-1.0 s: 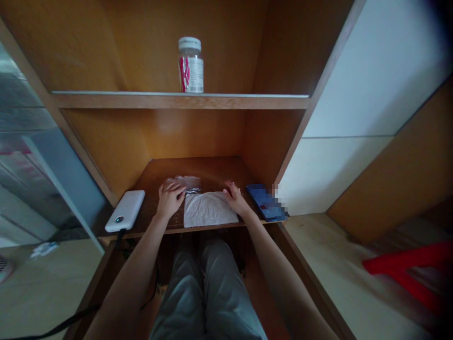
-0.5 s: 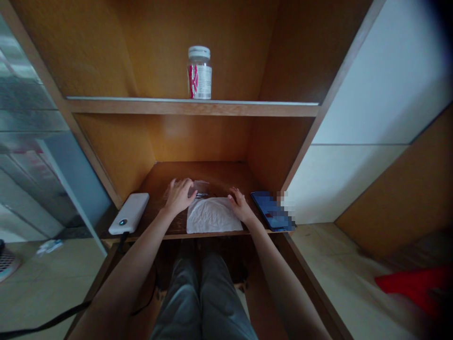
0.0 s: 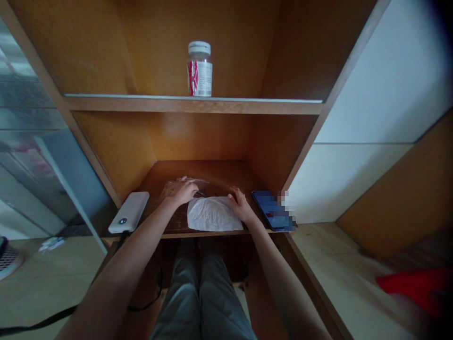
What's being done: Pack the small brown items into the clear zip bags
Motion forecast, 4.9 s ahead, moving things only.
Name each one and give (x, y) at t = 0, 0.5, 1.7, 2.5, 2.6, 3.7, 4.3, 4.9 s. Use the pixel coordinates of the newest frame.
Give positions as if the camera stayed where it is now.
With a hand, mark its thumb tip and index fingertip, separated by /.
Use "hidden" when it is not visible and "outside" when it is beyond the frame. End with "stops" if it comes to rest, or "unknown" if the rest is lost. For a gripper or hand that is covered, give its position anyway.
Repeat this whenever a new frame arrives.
white paper tissue: (214, 214) (223, 207) (213, 211) stops
clear zip bag: (196, 188) (191, 181) (202, 191) (199, 197) (198, 197) (197, 199) stops
left hand: (197, 190)/(199, 193) (188, 172)/(188, 171) (191, 191)/(191, 192) (189, 195)/(186, 195) (188, 196)/(186, 196) (190, 204)/(194, 203) (192, 204)/(196, 203) (197, 202)/(197, 201)
right hand: (230, 196)/(229, 189) (226, 198)/(227, 189) (198, 218)/(198, 207) (209, 192)/(204, 194) (209, 192)/(205, 196) (203, 196)/(202, 198) (202, 195)/(201, 199) (200, 200)/(198, 200)

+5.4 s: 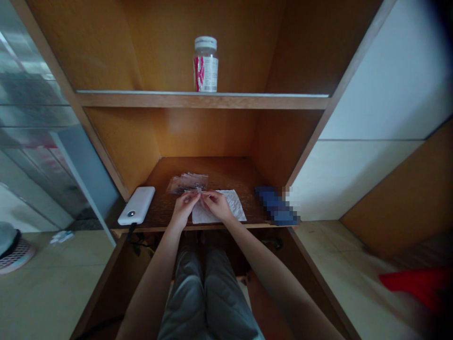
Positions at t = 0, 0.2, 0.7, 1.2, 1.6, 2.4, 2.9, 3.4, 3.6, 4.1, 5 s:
clear zip bag: (200, 196) (200, 196) (199, 198) (200, 198) (200, 197) (196, 197) (195, 196) (196, 192) (195, 191) (192, 189) (195, 191)
left hand: (200, 197)/(199, 198) (200, 197)/(199, 198) (199, 199)/(199, 198) (197, 201)/(198, 202) (198, 199)/(199, 199) (187, 196)/(185, 194) (185, 195)/(181, 190) (200, 203)/(200, 191) (199, 202)/(197, 186) (192, 197)/(187, 186) (193, 205)/(191, 191)

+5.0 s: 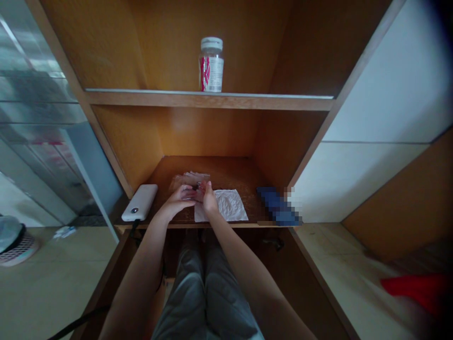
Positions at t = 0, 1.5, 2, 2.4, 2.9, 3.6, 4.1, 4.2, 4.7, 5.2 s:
clear zip bag: (197, 190) (196, 185) (196, 189) (198, 193) (197, 197) (196, 199) (197, 198) (197, 198) (198, 199) (199, 202)
small brown item: (195, 188) (202, 204) stops
left hand: (195, 203)/(193, 189) (196, 192)/(191, 183) stops
right hand: (210, 183)/(199, 182) (211, 185)/(207, 186) (212, 184)/(208, 185) (212, 187)/(207, 189) (209, 189)/(208, 185) (204, 189)/(201, 191) (203, 188)/(203, 191) (204, 190)/(203, 192) (208, 192)/(205, 193) (208, 192)/(206, 194)

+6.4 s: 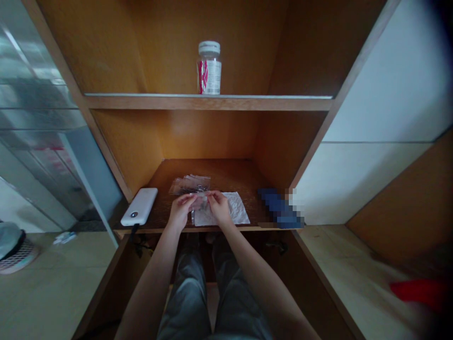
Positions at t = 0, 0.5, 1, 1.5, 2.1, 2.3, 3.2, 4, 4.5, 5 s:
clear zip bag: (201, 206) (200, 208) (199, 210) (199, 209) (199, 207) (200, 205) (200, 200) (204, 189) (238, 182) (240, 188)
left hand: (198, 198)/(197, 197) (199, 199)/(198, 197) (199, 200)/(197, 198) (200, 201)/(198, 198) (198, 198)/(198, 196) (196, 197)/(196, 195) (193, 196)/(196, 195) (189, 194)/(193, 193) (196, 197)/(200, 202) (197, 198)/(200, 202)
right hand: (209, 195)/(206, 196) (206, 197)/(203, 198) (203, 200)/(200, 200) (204, 201)/(201, 201) (203, 198)/(202, 199) (205, 197)/(202, 197) (208, 194)/(204, 192) (214, 189)/(210, 187) (240, 184)/(238, 182) (241, 189)/(239, 188)

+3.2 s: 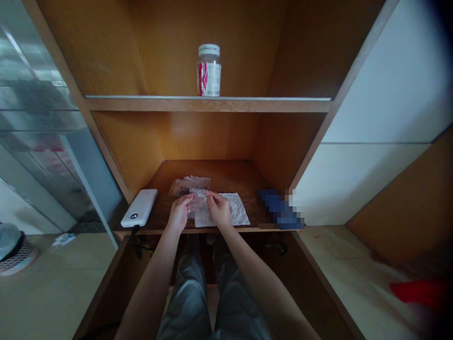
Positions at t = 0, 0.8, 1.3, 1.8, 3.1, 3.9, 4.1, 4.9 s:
clear zip bag: (200, 201) (204, 190) (237, 183) (240, 189) stops
right hand: (208, 195)/(204, 193) (214, 190)/(210, 188) (240, 185)/(238, 183) (241, 190)/(239, 189) (222, 192)/(216, 190) stops

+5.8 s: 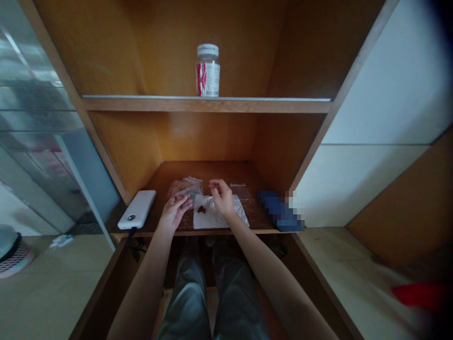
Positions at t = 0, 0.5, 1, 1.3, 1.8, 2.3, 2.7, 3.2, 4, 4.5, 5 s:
left hand: (187, 199)/(184, 194) (189, 200)/(185, 194) (192, 202)/(182, 190) (192, 203)/(183, 192) (196, 204)/(196, 203) (196, 204)/(197, 202) (195, 204)/(196, 203) (196, 204)/(196, 204) (196, 204)/(196, 204) (197, 205)/(197, 205) (183, 197)/(182, 197)
right hand: (214, 188)/(210, 184) (207, 196)/(202, 197) (203, 198)/(201, 199) (201, 198)/(200, 201) (200, 201)/(199, 200) (198, 203)/(195, 202) (199, 204)/(198, 205) (201, 204)/(201, 205) (208, 200)/(201, 198) (201, 202)/(195, 201) (202, 198)/(200, 196)

